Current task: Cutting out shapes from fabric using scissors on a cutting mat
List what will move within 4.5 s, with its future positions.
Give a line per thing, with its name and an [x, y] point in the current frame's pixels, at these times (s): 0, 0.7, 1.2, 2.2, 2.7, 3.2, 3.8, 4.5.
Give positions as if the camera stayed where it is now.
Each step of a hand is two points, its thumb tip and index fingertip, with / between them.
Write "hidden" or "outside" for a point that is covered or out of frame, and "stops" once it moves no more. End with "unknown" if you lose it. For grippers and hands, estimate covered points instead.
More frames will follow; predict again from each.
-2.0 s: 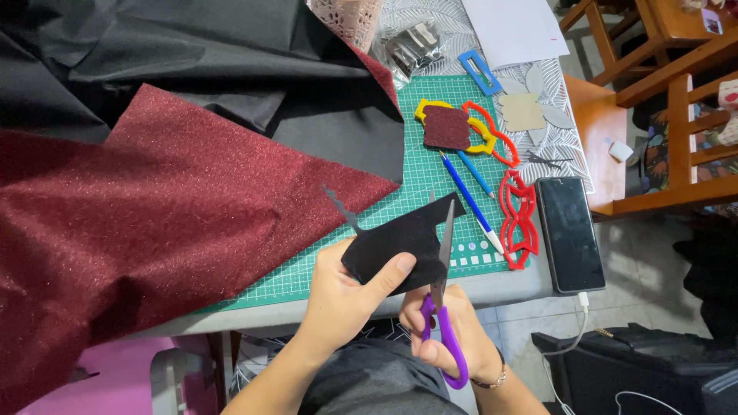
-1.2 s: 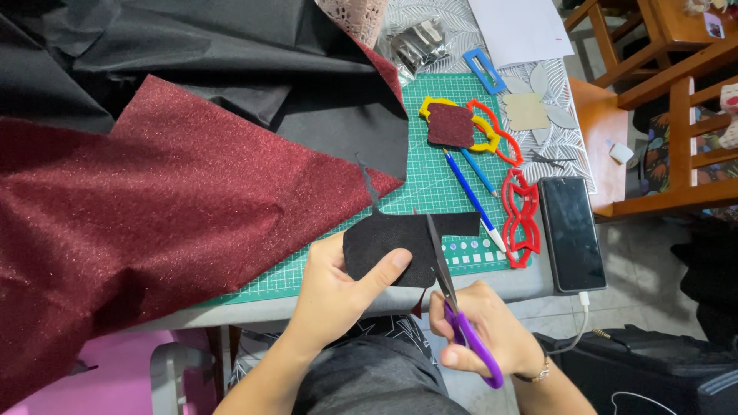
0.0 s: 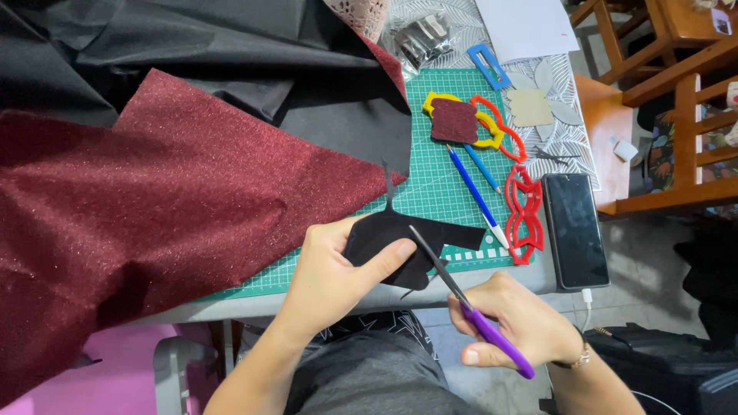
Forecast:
purple-handled scissors: [464, 302] [434, 295] [431, 293] [436, 293] [437, 291] [440, 294] [452, 299] [463, 302]
small black fabric piece: [393, 246] [409, 255] [407, 255] [408, 258] [403, 254] [392, 253] stops
left hand: [409, 246]/[405, 246] [417, 254]/[410, 267] [416, 254]/[407, 268] [416, 257]/[410, 270] [408, 256]/[401, 261] [400, 250]/[392, 256] [401, 248]/[402, 238] [402, 249]/[401, 249]
right hand: [463, 360]/[478, 338] [418, 343]/[402, 313] [413, 340]/[398, 309] [421, 343]/[410, 317] [418, 342]/[416, 324] [426, 346]/[434, 330] [442, 353]/[460, 335] [455, 355]/[479, 338]

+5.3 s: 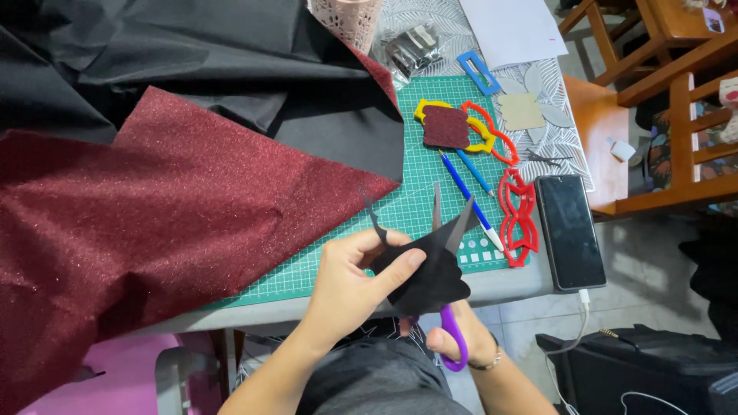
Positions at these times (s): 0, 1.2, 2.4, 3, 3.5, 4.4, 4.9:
purple-handled scissors: [444, 294] [438, 290] [440, 290] [445, 297] [455, 306] [466, 313] [465, 312]
small black fabric piece: [422, 273] [426, 268] [398, 265] [386, 260] [384, 259] stops
left hand: [420, 256]/[414, 252] [417, 254]/[414, 251] [399, 244]/[392, 248] [395, 242]/[390, 244] [399, 244]/[396, 242] [397, 240]/[397, 256] [384, 236]/[387, 240]
right hand: [428, 344]/[405, 319] [412, 331]/[400, 328] [424, 338]/[434, 328] [430, 347]/[450, 336] [446, 357]/[470, 342] [458, 363]/[486, 348] [457, 363]/[485, 350]

